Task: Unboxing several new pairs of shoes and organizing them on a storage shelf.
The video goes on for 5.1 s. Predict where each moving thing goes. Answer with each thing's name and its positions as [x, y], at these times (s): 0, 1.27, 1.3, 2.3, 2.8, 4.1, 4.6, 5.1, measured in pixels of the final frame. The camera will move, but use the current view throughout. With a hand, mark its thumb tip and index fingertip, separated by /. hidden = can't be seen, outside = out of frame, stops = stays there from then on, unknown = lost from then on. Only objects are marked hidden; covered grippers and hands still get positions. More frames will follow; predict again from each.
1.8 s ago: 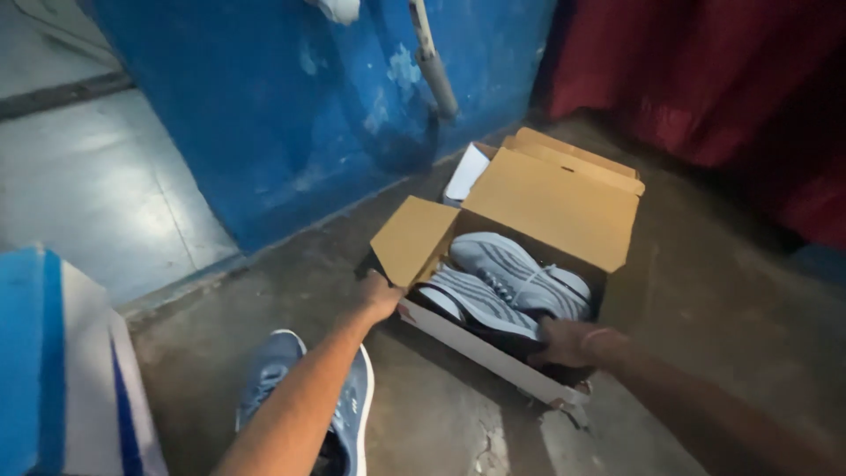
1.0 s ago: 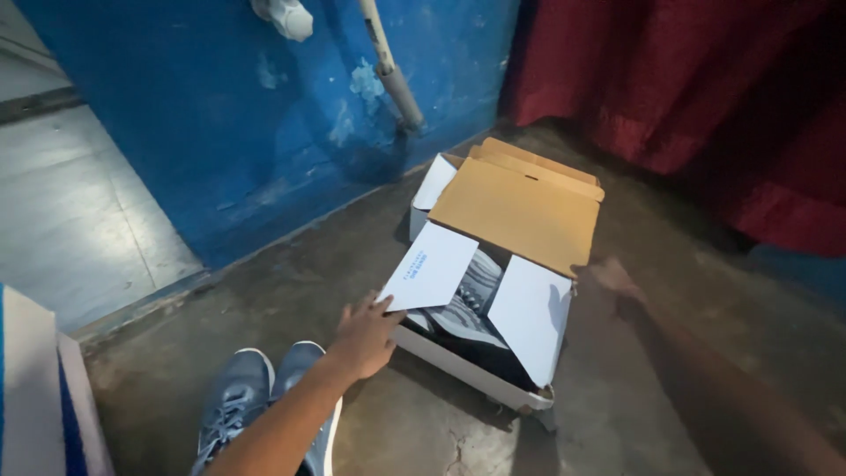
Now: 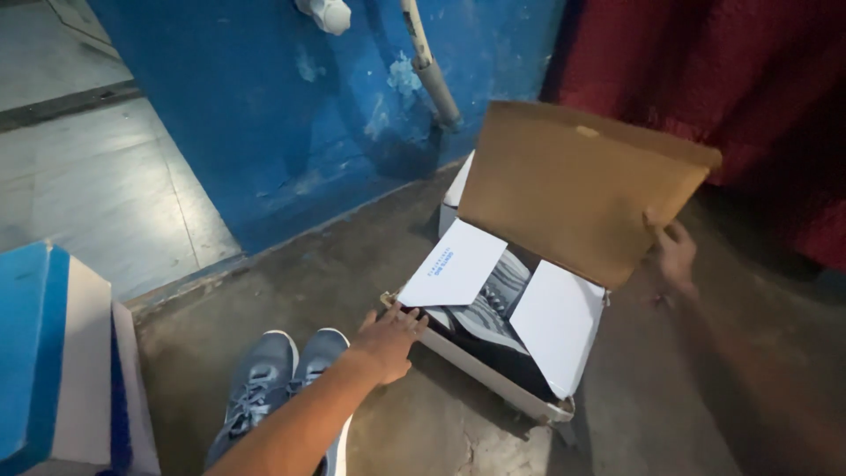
shoebox with hinged blue lid: [513, 304] [469, 382] [469, 382] [471, 364] [469, 356] [488, 327] [499, 327] [498, 341]
left hand: [405, 366]/[424, 317] [409, 364]/[420, 334] [409, 365]/[421, 333] [478, 418]/[501, 385] [474, 391]/[483, 361] [417, 296]/[392, 282] [410, 317]/[403, 315] [404, 346]/[402, 343]
right hand: [651, 216]/[651, 215] [517, 409]/[488, 349] [516, 403]/[488, 348] [545, 402]/[544, 333] [534, 395]/[532, 367] [535, 369]/[582, 320] [581, 343]/[573, 353] [588, 335]/[569, 351]

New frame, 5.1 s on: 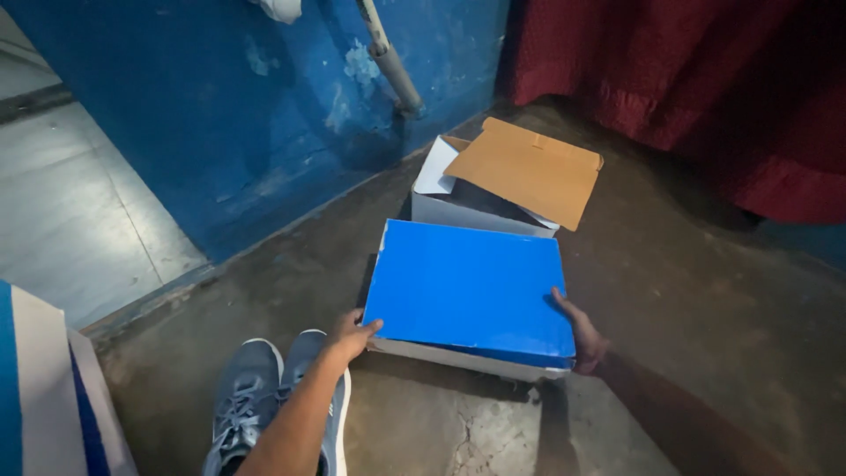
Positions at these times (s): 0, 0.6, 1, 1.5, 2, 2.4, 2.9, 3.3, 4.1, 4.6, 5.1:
shoebox with hinged blue lid: [468, 299] [463, 298] [523, 328] [566, 357] stops
white cardboard shoebox: [484, 198] [484, 198] [484, 198] [484, 198] [480, 209] [480, 221] [380, 271] [359, 282] [338, 284] [323, 279] [343, 266]
loose blue lid with brown underside: [526, 171] [526, 171] [526, 171] [526, 171] [526, 171] [526, 171] [526, 171] [526, 171] [371, 198] [481, 226] [461, 217]
left hand: [381, 322]/[379, 320] [366, 314]/[364, 317] [428, 339]/[418, 344] [479, 367]/[466, 365] [401, 339]/[387, 350] [326, 330]/[314, 326] [333, 292]/[327, 287] [330, 320]/[328, 311] [283, 315]/[241, 259] [273, 312]/[223, 289] [269, 335]/[250, 341]
right hand: [555, 292]/[539, 311] [543, 291]/[541, 304] [615, 317]/[596, 327] [667, 352]/[655, 351] [523, 253]/[524, 223] [514, 249]/[508, 237] [446, 284]/[448, 282] [394, 305]/[408, 303] [473, 233]/[470, 225] [522, 245]/[525, 216] [440, 251]/[447, 234]

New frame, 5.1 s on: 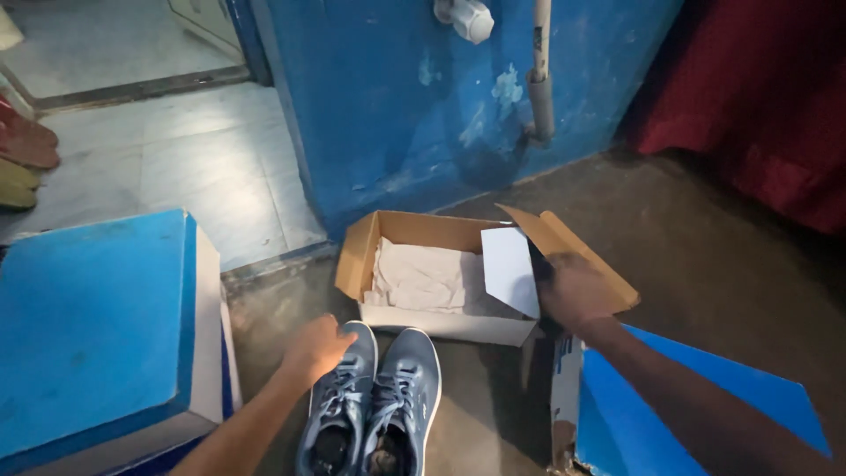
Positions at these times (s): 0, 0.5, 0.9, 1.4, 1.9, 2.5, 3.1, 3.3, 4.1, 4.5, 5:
white cardboard shoebox: [443, 280] [443, 287] [448, 280] [448, 280] [460, 292] [453, 311] [439, 300] [445, 298] [452, 300] [475, 297] [472, 301]
loose blue lid with brown underside: [571, 258] [594, 271] [594, 271] [594, 271] [594, 271] [594, 271] [594, 271] [594, 271] [594, 271] [585, 256] [585, 261]
pair of blue sneakers: [371, 403] [380, 415] [378, 417] [358, 404] [321, 275] [466, 246] [444, 299] [451, 299] [453, 312] stops
left hand: [357, 330]/[337, 332] [412, 437]/[354, 416] [384, 454]/[350, 426] [355, 368]/[336, 359] [316, 236]/[297, 236] [433, 227]/[438, 226] [416, 285]/[431, 282] [423, 286]/[436, 280] [361, 289]/[351, 297] [449, 288]/[443, 286] [543, 322]/[536, 300]
right hand: [542, 286]/[550, 271] [511, 302]/[498, 273] [535, 288]/[552, 252] [550, 296]/[571, 296] [551, 291]/[564, 274] [526, 351]/[508, 324] [524, 348]/[517, 346] [527, 349]/[514, 346] [520, 334]/[518, 311] [605, 296]/[611, 285] [592, 317]/[597, 299]

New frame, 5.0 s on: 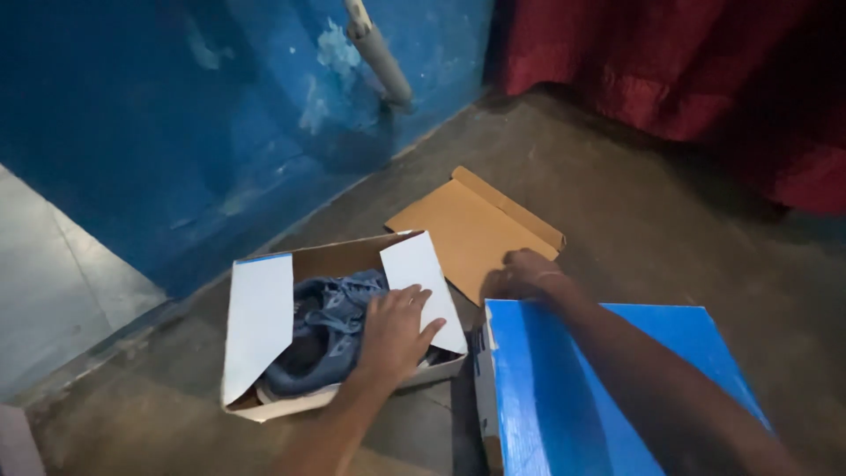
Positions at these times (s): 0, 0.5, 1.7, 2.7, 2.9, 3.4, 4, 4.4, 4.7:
white cardboard shoebox: [344, 324] [351, 325] [282, 436] stops
loose blue lid with brown underside: [476, 231] [483, 236] [385, 283] [351, 324] [337, 307] [330, 309] [330, 303] [332, 308] [340, 306]
left hand: [441, 323]/[429, 296] [445, 322]/[431, 296] [245, 272]/[181, 246] [258, 342]/[255, 334] [251, 342]/[244, 318] [249, 367]/[236, 305] [248, 385]/[220, 326] [241, 394]/[201, 315] [251, 360]/[221, 304]
right hand: [504, 289]/[507, 264] [458, 276]/[476, 260] [476, 194]/[455, 172] [449, 369]/[448, 293] [444, 351]/[434, 292] [444, 361]/[423, 321] [442, 361]/[430, 327] [443, 379]/[428, 327] [448, 352]/[457, 309]

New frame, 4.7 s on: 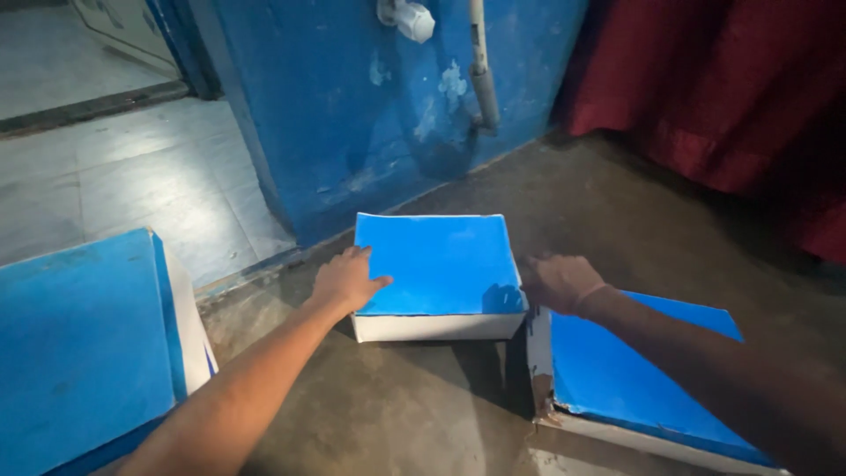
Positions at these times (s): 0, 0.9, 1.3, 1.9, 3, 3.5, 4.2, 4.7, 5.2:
white cardboard shoebox: [439, 304] [439, 304] [436, 292] [367, 247] hidden hidden hidden hidden hidden
loose blue lid with brown underside: [436, 264] [430, 267] [439, 279] [385, 251] hidden hidden hidden hidden hidden
left hand: [388, 283]/[366, 247] [337, 253]/[327, 276] [365, 269]/[376, 281] [297, 263]/[329, 269] unknown
right hand: [525, 291]/[530, 266] [525, 258]/[555, 261] [492, 260]/[511, 271] [455, 220]/[462, 249] unknown

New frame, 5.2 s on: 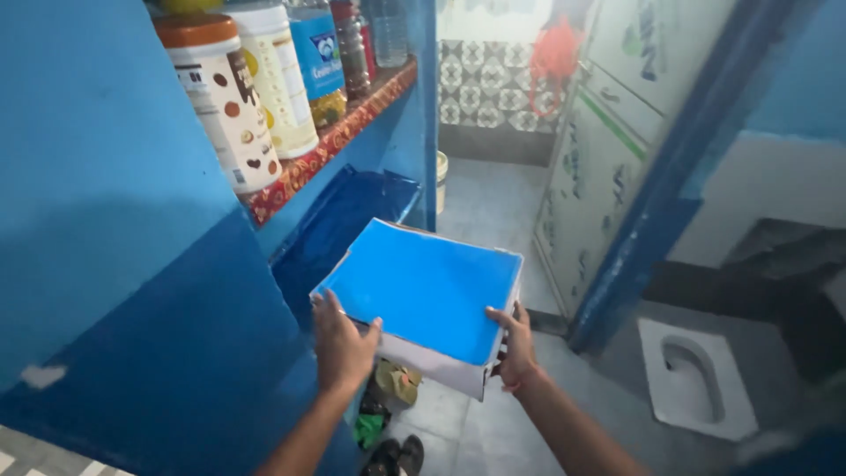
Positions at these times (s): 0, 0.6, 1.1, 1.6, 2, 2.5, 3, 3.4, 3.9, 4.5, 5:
white cardboard shoebox: [420, 324] [343, 309] [308, 301] [306, 300] [327, 286] [349, 303] stops
loose blue lid with brown underside: [420, 288] [332, 283] [295, 280] [292, 281] [312, 270] [335, 273] stops
left hand: [375, 318]/[318, 290] [378, 323]/[347, 296] [340, 345]/[315, 308] [316, 340]/[308, 307] [369, 302]/[340, 271] [376, 219]/[344, 199] [371, 207]/[360, 197] [380, 232]/[376, 224] [272, 367]/[298, 332] outside/[238, 451] outside
right hand: [488, 312]/[515, 300] [382, 307]/[412, 295] [336, 323]/[355, 297] [343, 329]/[354, 295] [398, 266]/[400, 246] [439, 171]/[432, 178] [480, 162]/[462, 180] [522, 199]/[491, 211] [491, 396]/[477, 294] outside/[370, 463] outside

